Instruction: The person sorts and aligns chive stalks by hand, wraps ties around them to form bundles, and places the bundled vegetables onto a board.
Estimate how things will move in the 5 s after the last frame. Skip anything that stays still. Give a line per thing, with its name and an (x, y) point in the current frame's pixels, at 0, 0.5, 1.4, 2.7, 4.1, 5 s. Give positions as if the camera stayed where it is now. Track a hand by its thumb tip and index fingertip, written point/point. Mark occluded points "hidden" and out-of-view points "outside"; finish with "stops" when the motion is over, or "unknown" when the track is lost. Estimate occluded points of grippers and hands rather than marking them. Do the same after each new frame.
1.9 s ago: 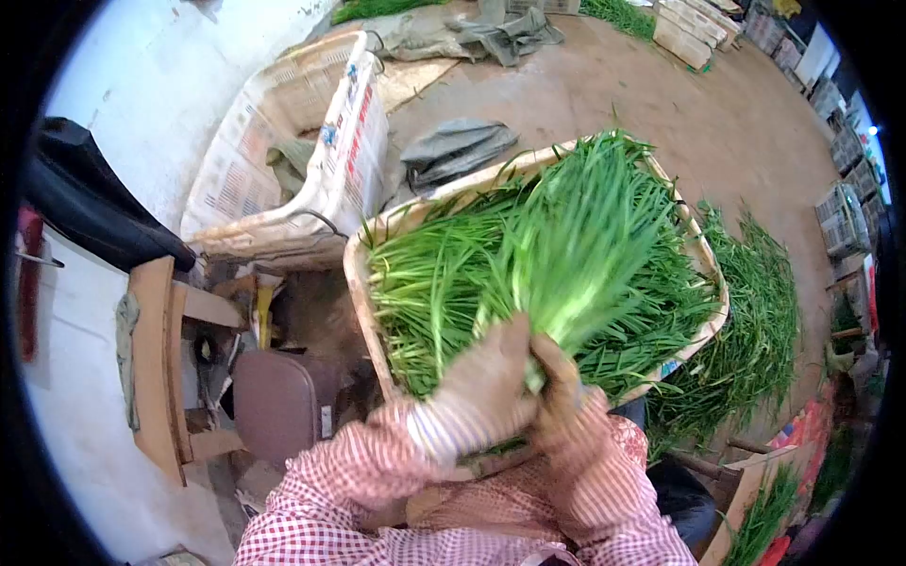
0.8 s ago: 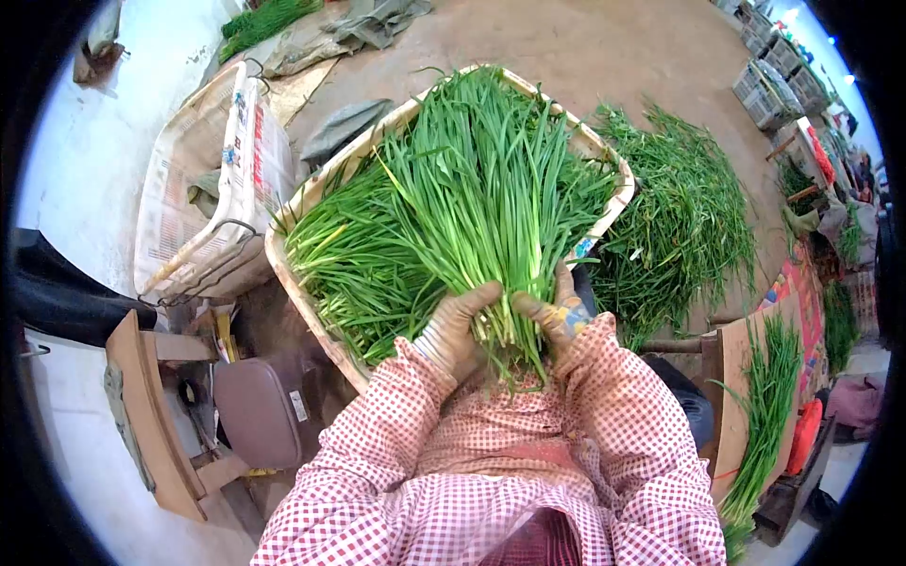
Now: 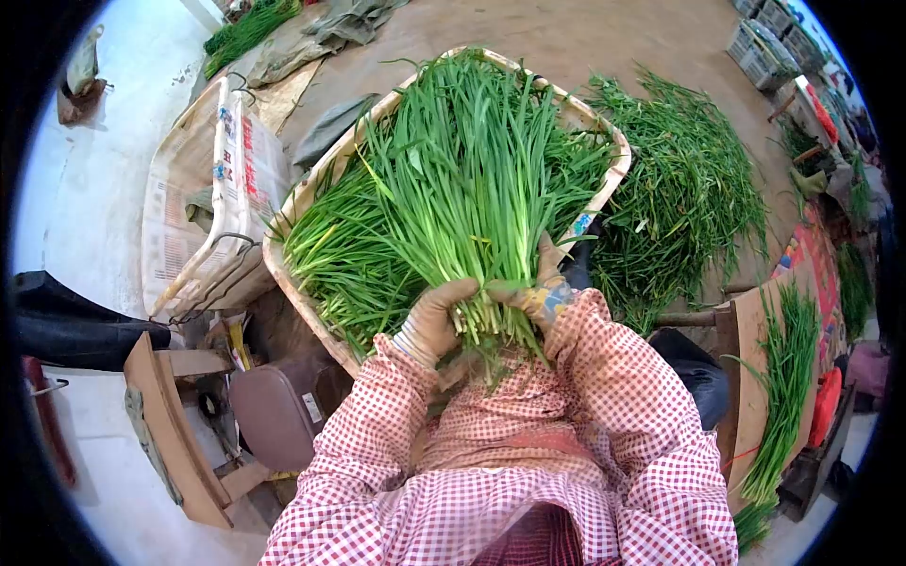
bunch of green chives: (474, 205) (478, 210) (524, 175) (773, 262) (862, 299) (751, 323)
bunch of green chives: hidden (420, 237) (410, 214) (427, 223) stops
left hand: (468, 283)/(491, 276) (465, 289)/(481, 274) (446, 292)/(444, 277) (685, 364)/(700, 339) (827, 364)/(849, 302) (728, 271)/(732, 312)
right hand: (502, 257)/(505, 230) (528, 217)/(487, 222) (567, 272)/(563, 186) (753, 382)/(763, 316) (851, 323)/(864, 271) (714, 341)/(736, 305)

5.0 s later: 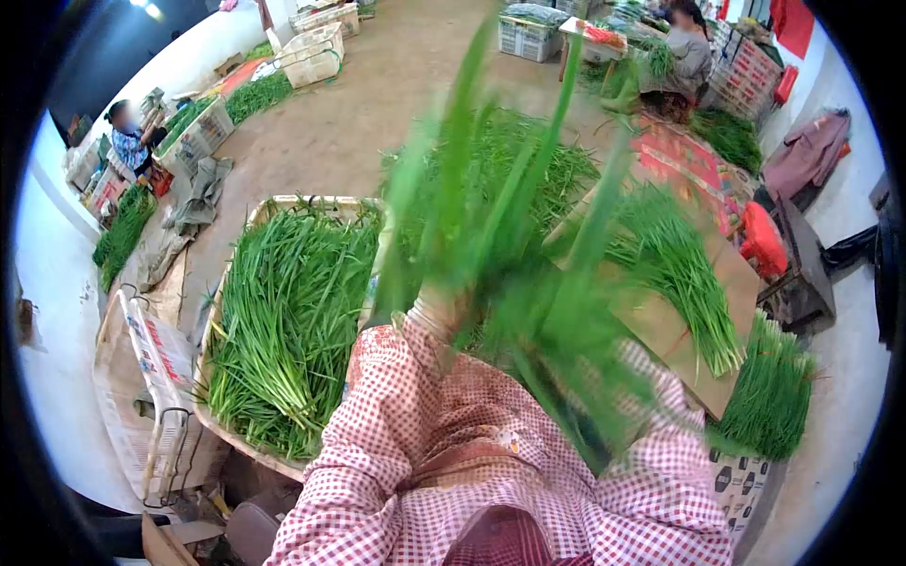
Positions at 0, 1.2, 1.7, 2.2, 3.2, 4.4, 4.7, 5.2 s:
bunch of green chives: (510, 255) (450, 392) (434, 398) (426, 404) (435, 398) (453, 399) (447, 400) (420, 399)
left hand: (441, 240)/(501, 260) (460, 461)/(469, 434) (429, 456)/(436, 427) (428, 452)/(426, 423) (435, 462)/(426, 428) (449, 450)/(439, 425) (441, 462)/(437, 429) (413, 478)/(422, 431)
right hand: (480, 294)/(471, 255) (496, 263)/(488, 269) (527, 326)/(532, 304) (475, 379)/(467, 366) (503, 306)/(502, 311) (429, 317)/(415, 281) (434, 297)/(431, 294) (512, 339)/(487, 344)

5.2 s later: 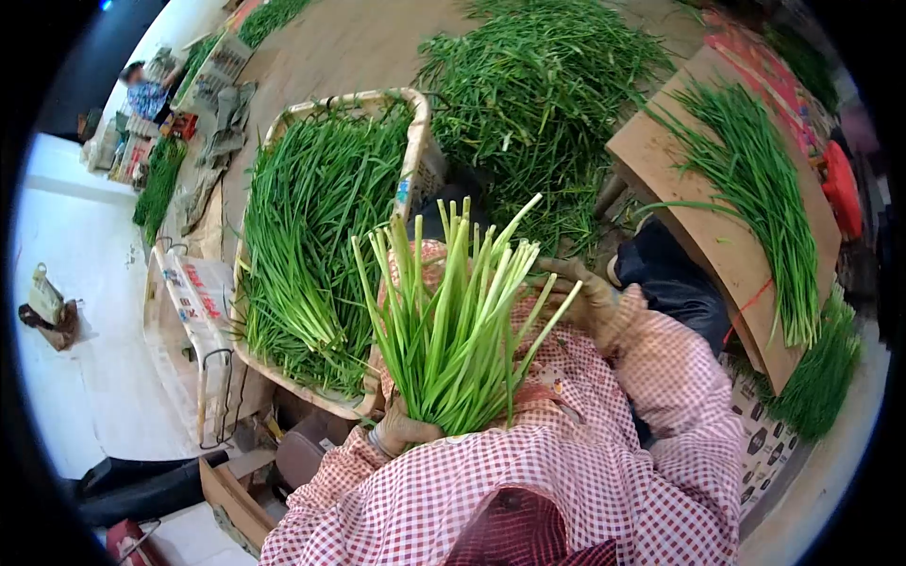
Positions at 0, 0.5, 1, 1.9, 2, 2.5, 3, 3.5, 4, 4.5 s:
bunch of green chives: (453, 340) (439, 338) (439, 342) (462, 311) (491, 317) (503, 353) (496, 334) (500, 332) (525, 341) (508, 343)
left hand: (437, 439)/(455, 377) (415, 431)/(441, 377) (420, 419)/(446, 373) (442, 412)/(422, 344) (452, 393)/(427, 336) (401, 410)/(417, 369) (530, 268)/(513, 262) (509, 285)/(508, 274) (510, 366)/(545, 314) (518, 370)/(518, 310)
right hand: (572, 263)/(541, 263) (543, 218)/(552, 195) (485, 309)/(490, 284) (566, 242)/(506, 219) (595, 233)/(526, 217) (609, 227)/(563, 215) (591, 217)/(541, 211) (595, 218)/(552, 204) (598, 225)/(563, 221) (537, 291)/(557, 258)

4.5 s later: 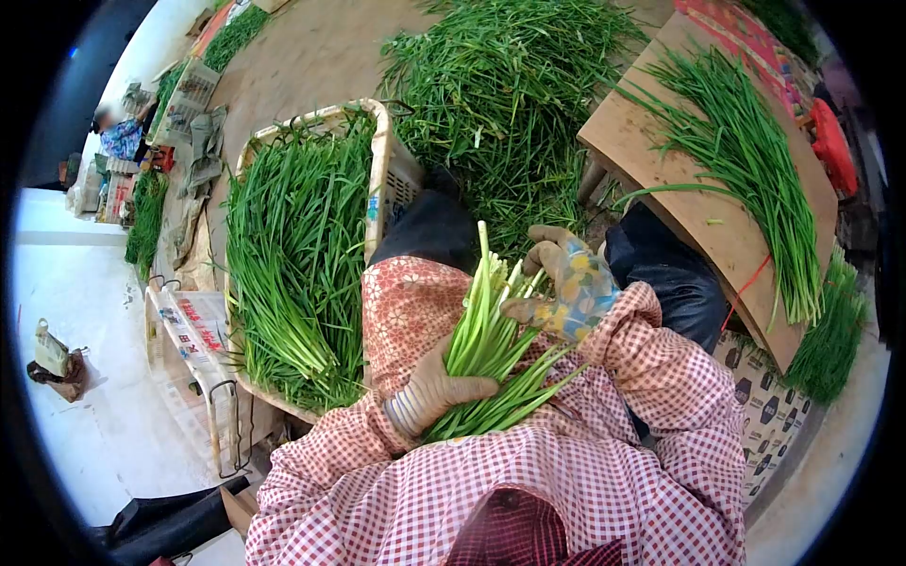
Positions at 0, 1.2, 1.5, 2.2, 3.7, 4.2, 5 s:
bunch of green chives: (488, 361) (435, 366) (445, 361) (473, 362) (470, 384) (490, 333) (500, 179)
left hand: (500, 390)/(497, 324) (408, 378)/(443, 348) (433, 388)/(453, 336) (478, 399)/(481, 316) (478, 328)/(482, 320) (379, 384)/(381, 314) (465, 319)/(459, 276)
right hand: (512, 308)/(532, 267) (585, 305)/(572, 290) (534, 326)/(488, 302) (613, 314)/(504, 243) (514, 294)/(500, 260) (702, 143)/(649, 121) (531, 56)/(532, 42)

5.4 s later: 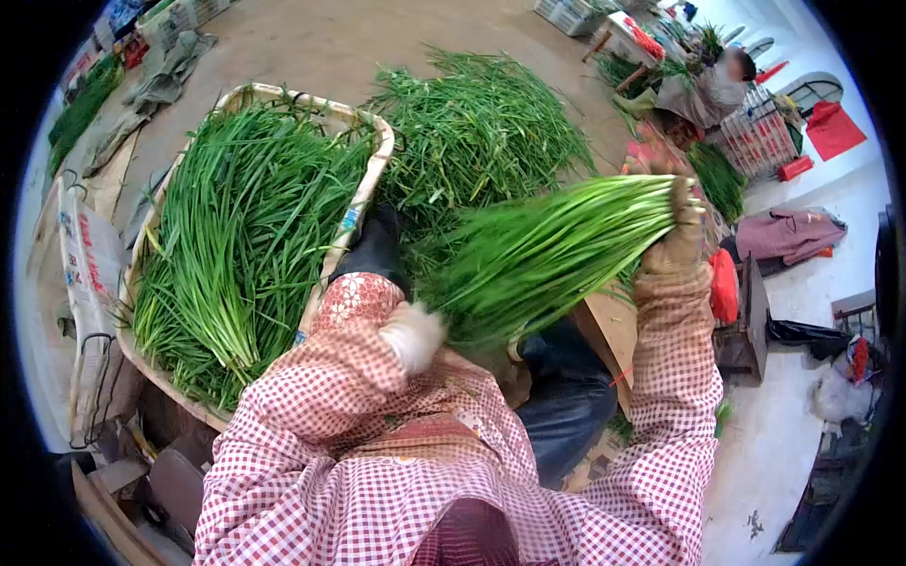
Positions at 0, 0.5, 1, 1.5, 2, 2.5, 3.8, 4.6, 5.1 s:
bunch of green chives: (545, 255) (548, 193) (590, 247) (544, 176) (557, 272) (663, 316) (671, 316) (659, 296) (664, 290)
loose sheaf of sorted chives: (668, 292) (668, 292) (668, 292) (668, 292) (668, 292) (668, 292) (690, 314) (678, 291) (680, 285)
left hand: (433, 354)/(447, 329) (488, 421)/(505, 400) (533, 324)/(587, 286) (481, 414)/(497, 400) (536, 264)/(588, 251) (641, 267)/(654, 259) (653, 364)/(689, 355) (651, 354)/(684, 332) (660, 349)/(691, 327)
right hand: (683, 184)/(661, 168) (645, 136)/(622, 132) (749, 184)/(732, 166) (720, 129)/(689, 118) (665, 304)/(647, 280) (688, 392)/(690, 379) (693, 419)/(687, 411) (667, 366)/(676, 348) (663, 369)/(678, 347)

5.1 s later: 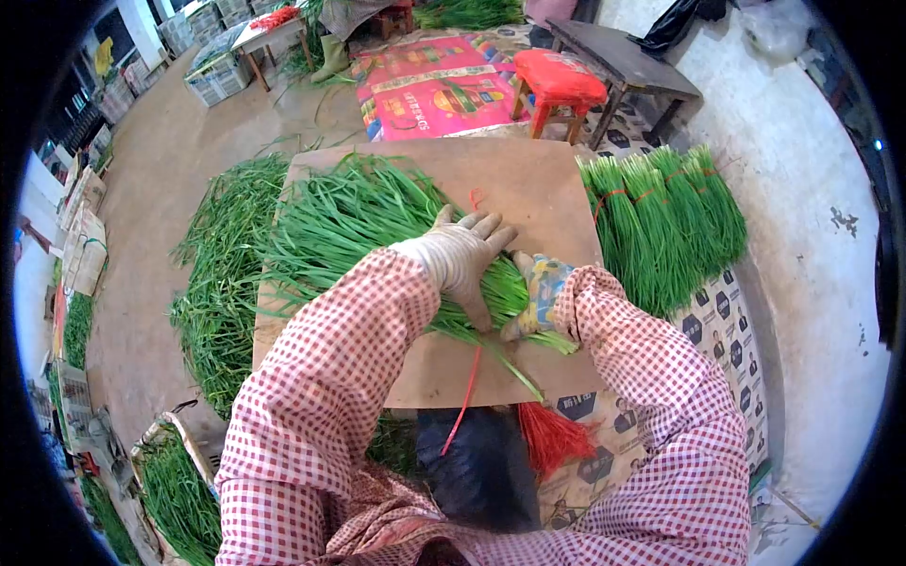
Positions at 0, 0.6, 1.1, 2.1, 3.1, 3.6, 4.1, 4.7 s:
bunch of green chives: (403, 262) (382, 286) (369, 296) (400, 302) (420, 300) (408, 300) (389, 302) (388, 301)
loose sheaf of sorted chives: (411, 231) (386, 258) (383, 274) (407, 270) stops
red twist tie: (476, 361) (476, 361) (497, 245) (487, 303) (486, 357) (492, 375) (511, 331) (502, 309)
left hand: (480, 326)/(508, 228) (487, 353)/(484, 261) (487, 351)/(480, 271) (490, 352)/(491, 268) (478, 350)/(495, 259) (483, 351)/(489, 266) stops
right hand: (513, 340)/(526, 265) (511, 340)/(506, 261) (479, 218)/(493, 208) (520, 396)/(519, 380) (480, 405)/(474, 389) (487, 424)/(481, 414) (513, 308)/(534, 265) (497, 252)/(501, 252)

